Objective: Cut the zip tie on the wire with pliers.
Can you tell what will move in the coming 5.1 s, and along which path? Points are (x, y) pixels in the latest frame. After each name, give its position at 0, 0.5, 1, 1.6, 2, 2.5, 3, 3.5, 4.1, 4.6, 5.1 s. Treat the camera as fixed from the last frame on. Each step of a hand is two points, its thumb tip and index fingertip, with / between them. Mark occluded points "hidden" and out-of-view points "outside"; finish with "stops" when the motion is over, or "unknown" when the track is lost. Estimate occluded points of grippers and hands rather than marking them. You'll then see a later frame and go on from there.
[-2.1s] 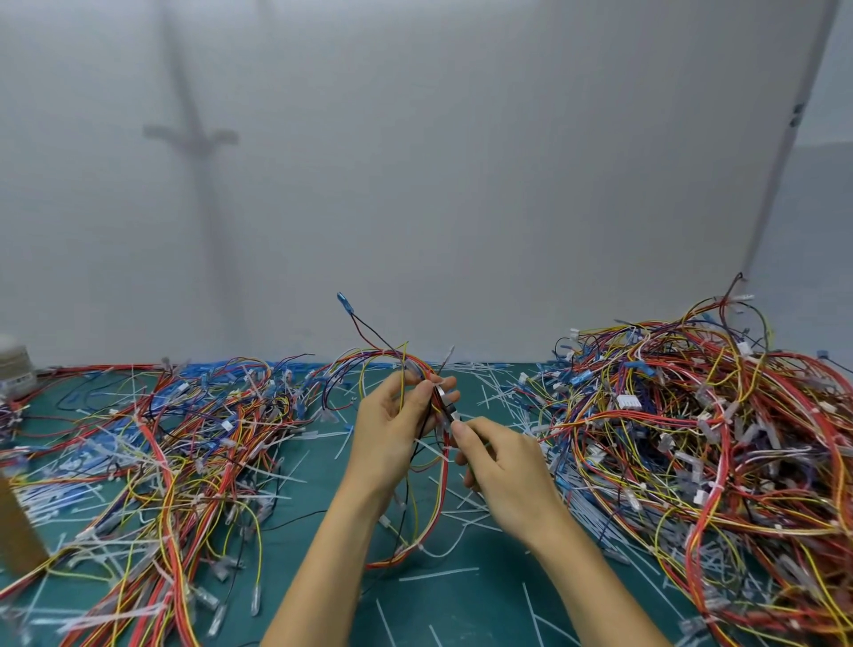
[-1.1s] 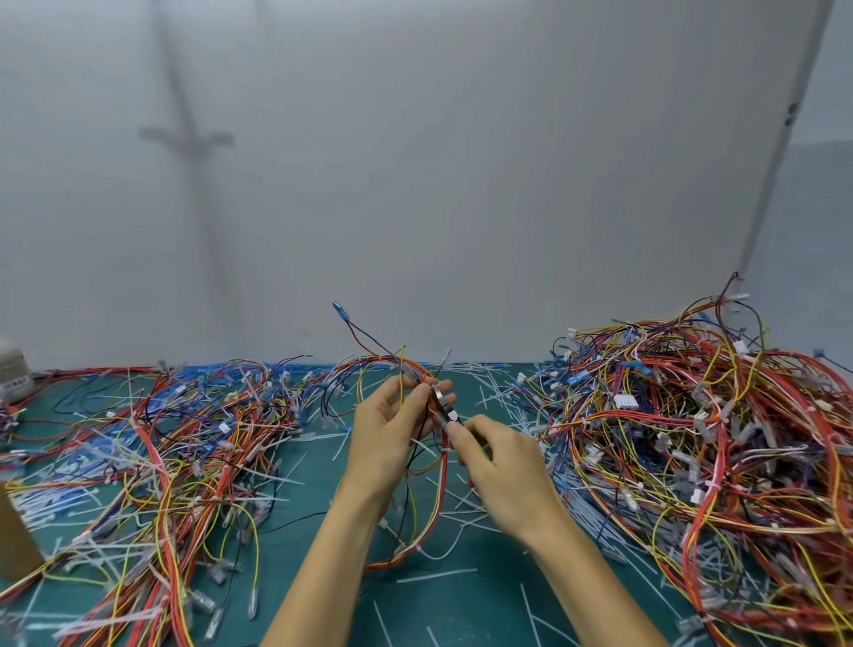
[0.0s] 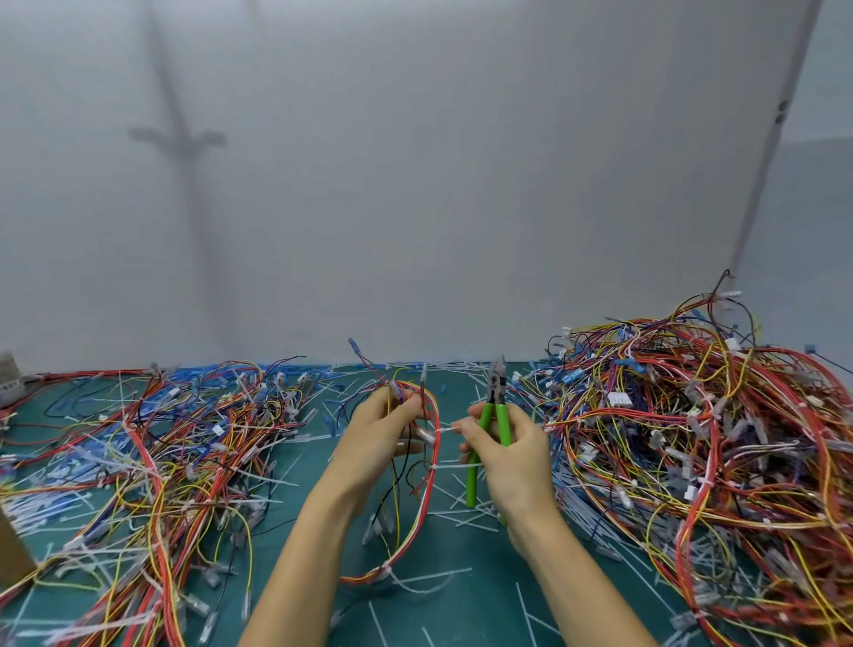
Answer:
green-handled cutting pliers: (494, 411) (483, 406) (440, 434) (441, 436) (451, 425) (499, 409) (511, 411) (531, 389) (453, 430) (452, 439) (453, 442)
red and yellow wire harness: (429, 434) (416, 428) (409, 425) (415, 429) (416, 425) (459, 424) (469, 427) (460, 421) (421, 413) stops
left hand: (421, 397)/(431, 401) (421, 411)/(410, 387) (411, 396)/(399, 376) (419, 401)/(404, 377) (405, 388)/(405, 381) (425, 447)/(443, 377) (444, 436)/(450, 391) (400, 418)/(432, 409) (412, 403)/(422, 388) (413, 404)/(428, 397) (411, 402)/(419, 404)
right hand: (458, 420)/(467, 416) (459, 408)/(457, 419) (442, 419)/(432, 456) (442, 421)/(436, 461) (451, 411)/(441, 447) (496, 392)/(475, 410) (512, 389)/(491, 407) (504, 373)/(504, 390) (428, 428)/(445, 429) (427, 434)/(446, 438) (429, 431)/(445, 446)

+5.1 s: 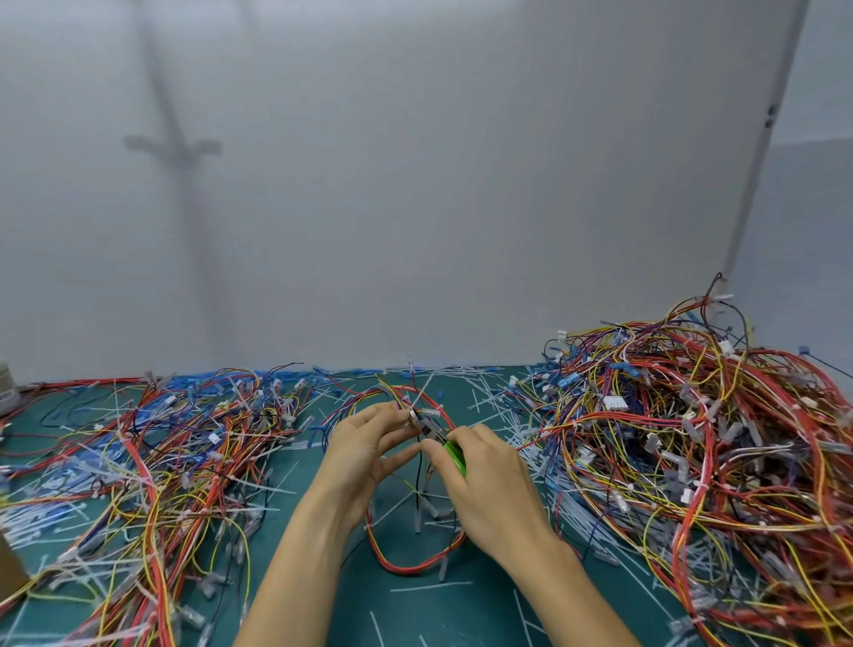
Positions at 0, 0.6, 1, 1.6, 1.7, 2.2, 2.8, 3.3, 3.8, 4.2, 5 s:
green-handled cutting pliers: (449, 448) (451, 449) (452, 446) (480, 432) (480, 427) (453, 418) (438, 434) (439, 431) (464, 437) (490, 422) (484, 421)
red and yellow wire harness: (420, 420) (421, 420) (421, 420) (446, 433) (445, 434) (430, 435) (427, 438) (429, 437) (435, 421) (455, 420) (415, 424)
left hand: (407, 409)/(415, 411) (409, 409)/(420, 418) (409, 411)/(421, 418) (405, 409)/(410, 422) (423, 412)/(425, 425) (432, 418)/(412, 407) (420, 417)/(403, 401) (426, 417)/(409, 400) (408, 405)/(404, 376) (365, 421)/(347, 401) (421, 411)/(421, 405)
right hand: (424, 438)/(442, 453) (428, 435)/(442, 454) (431, 434)/(445, 467) (456, 443)/(464, 443) (453, 438)/(463, 435) (443, 418)/(447, 452) (443, 428)/(451, 474) (442, 428)/(454, 471) (435, 431)/(442, 457) (452, 425)/(458, 431) (464, 407)/(460, 442)

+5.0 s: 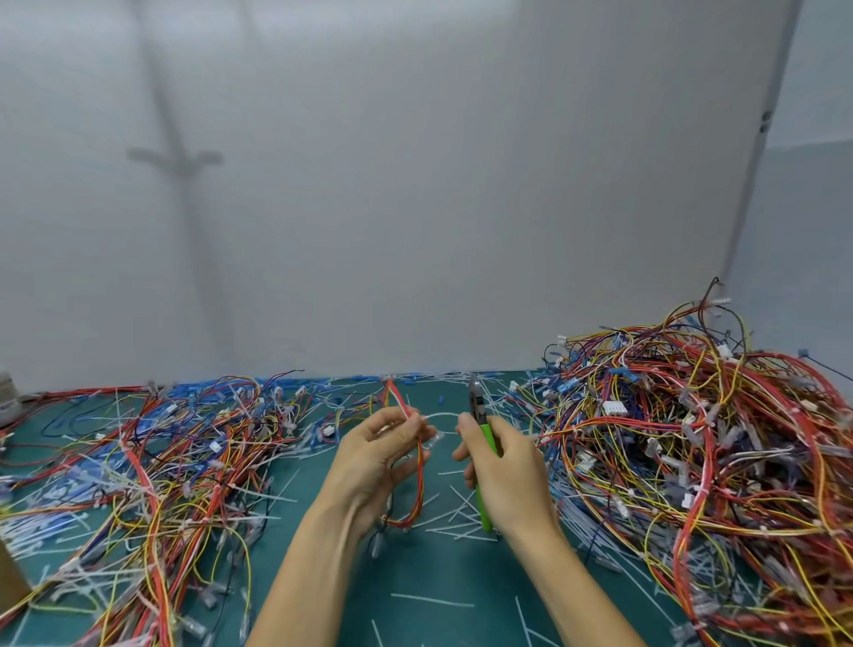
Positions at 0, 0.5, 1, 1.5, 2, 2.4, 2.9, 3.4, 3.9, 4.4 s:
green-handled cutting pliers: (484, 427) (438, 432) (436, 436) (437, 434) (437, 433) (438, 434) (441, 438) (452, 443) (500, 417) (471, 433)
red and yellow wire harness: (414, 431) (411, 430) (416, 429) (418, 429) (419, 430) (419, 429) (421, 430) (414, 430) (463, 421) (427, 418)
left hand: (421, 418)/(421, 412) (410, 412)/(411, 405) (411, 413)/(415, 401) (415, 413)/(422, 398) (419, 409)/(422, 395) (419, 412)/(423, 397) (419, 412)/(424, 397) (405, 401)/(403, 380) (469, 464)/(468, 462) (429, 404)/(433, 404)
right hand: (463, 413)/(460, 449) (442, 430)/(443, 468) (438, 433)/(441, 475) (442, 429)/(443, 470) (441, 429)/(442, 473) (442, 428)/(440, 477) (446, 428)/(445, 481) (418, 459)/(426, 461) (468, 423)/(468, 410) (437, 438)/(441, 433)

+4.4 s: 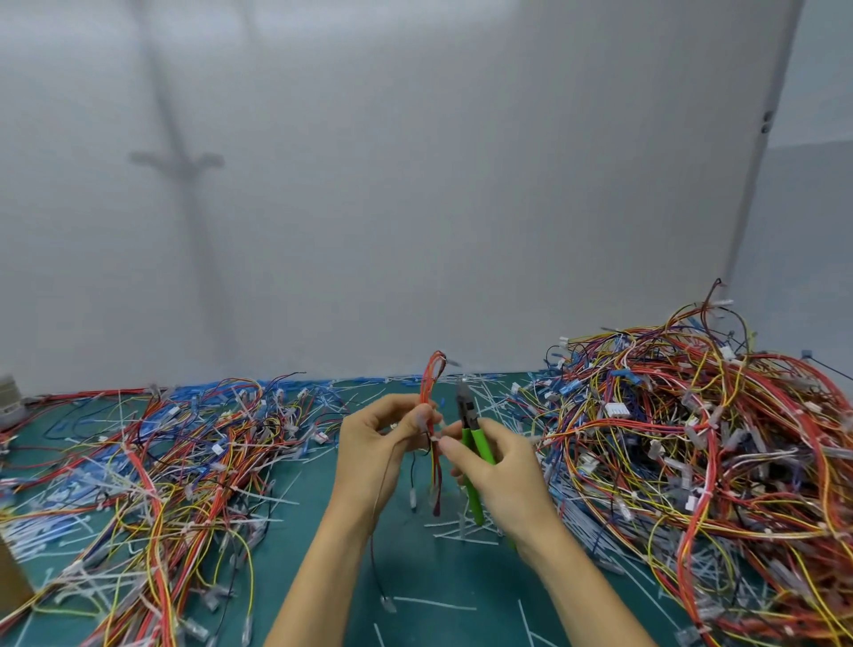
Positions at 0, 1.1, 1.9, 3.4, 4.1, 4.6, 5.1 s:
green-handled cutting pliers: (473, 435) (504, 417) (484, 425) (431, 432) (432, 433) (438, 432) (451, 444)
red and yellow wire harness: (429, 420) (471, 419) (443, 424) (417, 410) (417, 409) (420, 410) (397, 409)
left hand: (431, 407)/(435, 406) (413, 417)/(425, 442) (451, 429)/(453, 425) (422, 412)/(423, 397) (423, 411)/(423, 396) (423, 411)/(424, 399) (383, 395)/(390, 389)
right hand: (439, 440)/(443, 436) (493, 402)/(481, 415) (463, 418)/(457, 427) (437, 434)/(438, 465) (437, 435)/(440, 466) (438, 434)/(446, 477) (424, 442)/(431, 458)

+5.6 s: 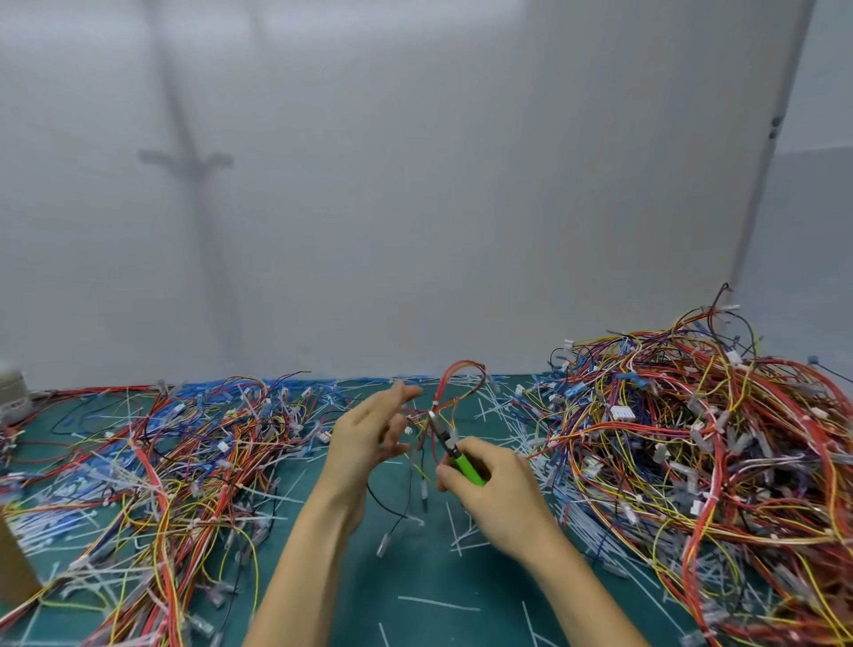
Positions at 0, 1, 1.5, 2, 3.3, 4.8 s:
green-handled cutting pliers: (458, 459) (483, 494) (494, 512) stops
red and yellow wire harness: (435, 407) (392, 392) (461, 452) (407, 465) (520, 423) (489, 436)
left hand: (401, 385)/(422, 391) (338, 384)/(357, 399) (448, 492)/(433, 509) (387, 423)/(412, 423) (405, 403)/(422, 419) (490, 462)/(492, 459)
right hand: (438, 467)/(448, 478) (459, 480)/(487, 464) (483, 428)/(463, 449) (424, 511)/(427, 496) (518, 395)/(508, 398) (495, 397)/(480, 392)

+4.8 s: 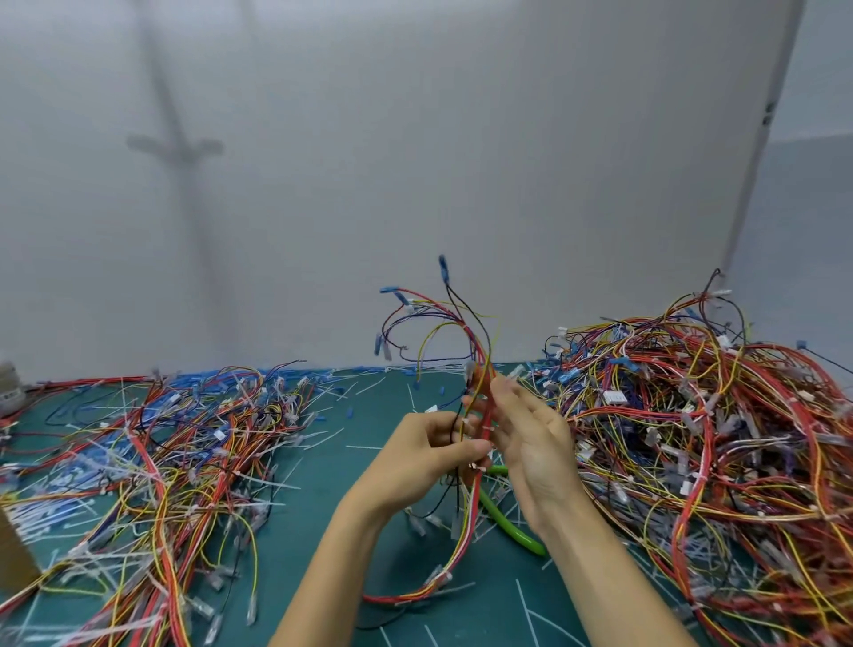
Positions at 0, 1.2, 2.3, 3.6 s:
red and yellow wire harness: (484, 420) (433, 390) (440, 356) (470, 399)
left hand: (485, 446)/(486, 443) (382, 362)/(403, 347) (376, 375)/(389, 363) (456, 406)/(478, 409)
right hand: (490, 382)/(475, 377) (432, 454)/(427, 425) (531, 390)/(503, 348) (481, 384)/(465, 367)

